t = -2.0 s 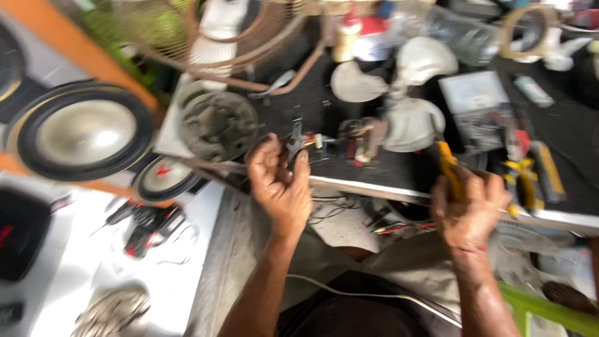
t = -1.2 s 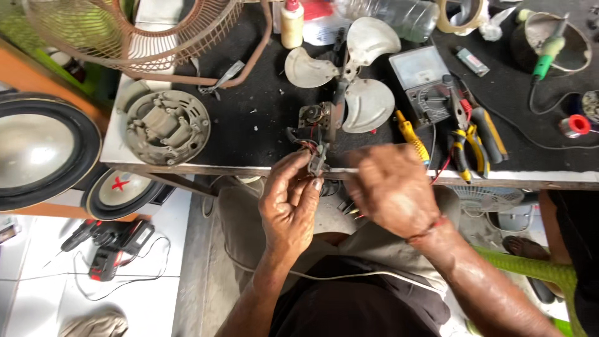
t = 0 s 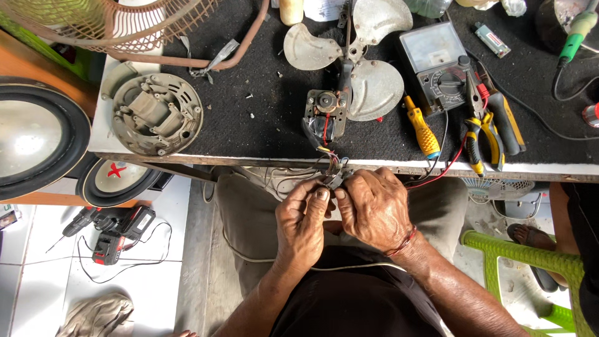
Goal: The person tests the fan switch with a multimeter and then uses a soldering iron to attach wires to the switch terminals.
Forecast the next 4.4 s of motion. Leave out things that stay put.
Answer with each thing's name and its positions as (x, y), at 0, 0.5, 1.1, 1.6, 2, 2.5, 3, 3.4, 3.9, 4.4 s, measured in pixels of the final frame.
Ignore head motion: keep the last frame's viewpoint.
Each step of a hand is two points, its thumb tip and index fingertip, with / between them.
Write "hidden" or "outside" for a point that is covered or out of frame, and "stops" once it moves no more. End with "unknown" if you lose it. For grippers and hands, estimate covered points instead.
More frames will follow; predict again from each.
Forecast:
small fan switch with wires: (335, 178) (332, 181) (317, 184) (304, 185) (288, 182) (308, 171) (277, 170) (278, 171) (277, 179) (284, 178)
left hand: (324, 189)/(329, 184) (323, 192)/(329, 188) (320, 201)/(310, 180) (293, 186)/(303, 173) (274, 183)/(289, 176) (252, 175)/(267, 170) (277, 178)/(271, 155) (278, 180)/(275, 155) (279, 185)/(278, 159) (299, 195)/(281, 156)
right hand: (338, 192)/(346, 192) (343, 187)/(334, 208) (319, 199)/(318, 202) (324, 201)/(321, 202) (328, 185)/(325, 178) (343, 175)/(339, 181) (339, 179)/(336, 185) (325, 185)/(328, 162) (327, 162)/(320, 156) (326, 170)/(317, 161)

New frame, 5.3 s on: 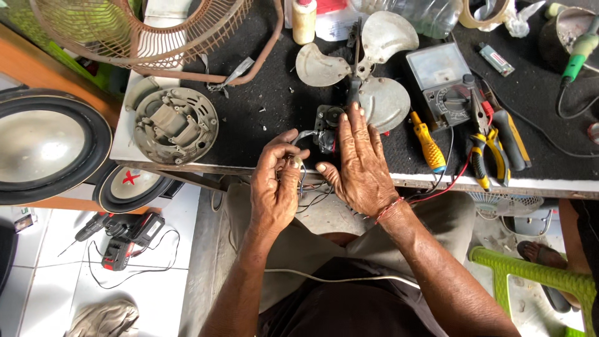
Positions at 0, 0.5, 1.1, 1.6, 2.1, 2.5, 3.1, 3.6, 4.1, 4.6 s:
small fan switch with wires: (291, 164) (298, 164) (290, 159) (277, 150) stops
small metal fan motor: (328, 128) (329, 126) (320, 126) (307, 125) stops
left hand: (295, 160)/(299, 153) (299, 147)/(296, 119) (299, 147)/(292, 123) (295, 141)/(291, 126) (290, 139)/(286, 126) (292, 139)/(287, 119) (296, 140)/(295, 123) stops
right hand: (317, 166)/(341, 116) (315, 167)/(345, 120) (321, 174)/(337, 123) (329, 129)/(329, 107) (326, 116)/(330, 115) (325, 121)/(327, 112) (325, 119)/(328, 115) stops

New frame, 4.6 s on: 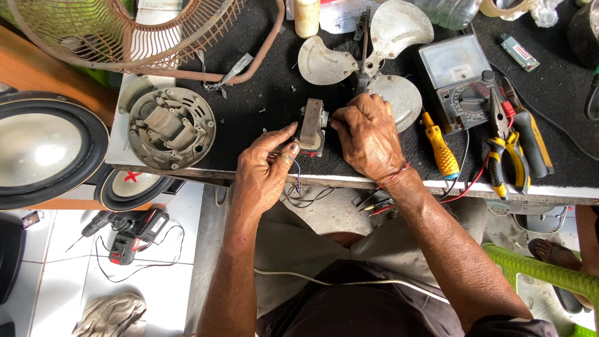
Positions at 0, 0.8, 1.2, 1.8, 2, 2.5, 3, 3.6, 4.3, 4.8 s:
small fan switch with wires: (279, 153) (277, 160) (276, 165) (289, 166) (288, 164) stops

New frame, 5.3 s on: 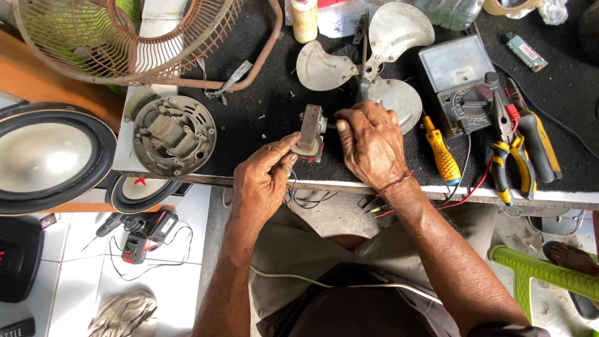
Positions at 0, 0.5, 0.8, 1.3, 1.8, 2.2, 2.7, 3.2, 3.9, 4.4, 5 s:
small fan switch with wires: (283, 168) (283, 169) (283, 168) (281, 170) (282, 172) (269, 181) (273, 196) (268, 200) (289, 206) (265, 193) (263, 193)
yellow and black needle-nose pliers: (509, 147) (509, 147) (509, 147) (509, 147) (509, 147) (509, 147) (509, 147) (509, 147) (509, 147) (508, 140) (559, 156)
left hand: (296, 153)/(299, 133) (296, 153)/(298, 133) (295, 152)/(298, 132) (291, 154)/(301, 128) (293, 157)/(300, 130) (282, 178)/(272, 148) (291, 196)/(269, 172) (281, 198)/(263, 174) (282, 199)/(281, 186) (250, 195)/(253, 181) (246, 175)/(241, 171)
right hand: (340, 122)/(338, 117) (340, 123)/(339, 117) (347, 121)/(342, 114) (338, 132)/(339, 114) (352, 162)/(349, 143) (349, 185)/(348, 170) (324, 223)/(322, 213) (299, 218)/(296, 214) (308, 218)/(303, 222) (477, 176)/(503, 153) (522, 177)/(541, 164)

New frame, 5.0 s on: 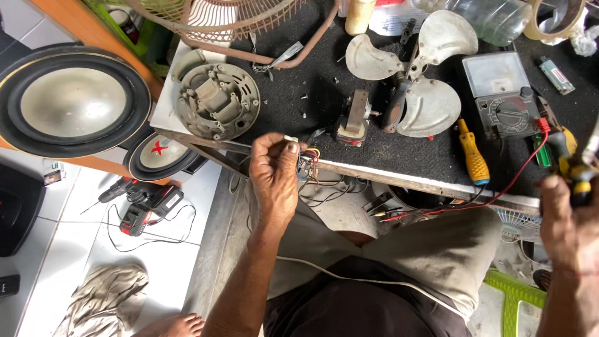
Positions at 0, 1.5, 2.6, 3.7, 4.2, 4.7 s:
yellow and black needle-nose pliers: (580, 171) (348, 194) (343, 197) (335, 202) (332, 192) (330, 191)
left hand: (292, 145)/(286, 141) (331, 165)/(330, 165) (328, 171)/(329, 164) (329, 212)/(329, 222) (360, 201)/(353, 198) (359, 200)/(355, 199)
right hand: (544, 187)/(561, 177) (345, 207)/(349, 182) (338, 214)/(332, 214) (328, 229)/(322, 221) (327, 221)/(326, 223) (331, 216)/(331, 222)

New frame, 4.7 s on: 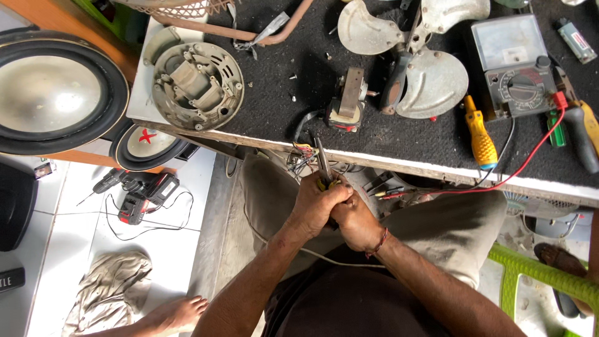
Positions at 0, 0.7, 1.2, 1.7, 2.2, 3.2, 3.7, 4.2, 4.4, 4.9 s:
small fan switch with wires: (299, 163) (319, 163) (310, 168) (303, 170) (299, 167) (295, 170) stops
yellow and black needle-nose pliers: (327, 180) (342, 188) (364, 190) (415, 65) (421, 60) hidden hidden (576, 135) stops
left hand: (357, 190)/(353, 188) (325, 162)/(324, 151) (313, 157)/(313, 154) (304, 159)/(304, 155) (296, 155)/(297, 148) (250, 169)/(260, 164) (309, 205)/(294, 171) (311, 195)/(316, 184) (314, 189)/(321, 183) (321, 188)/(333, 181)
right hand: (329, 205)/(328, 212) (340, 212)/(334, 208) (361, 211)/(357, 195) (437, 86)/(436, 67) (450, 70)/(448, 32) unknown

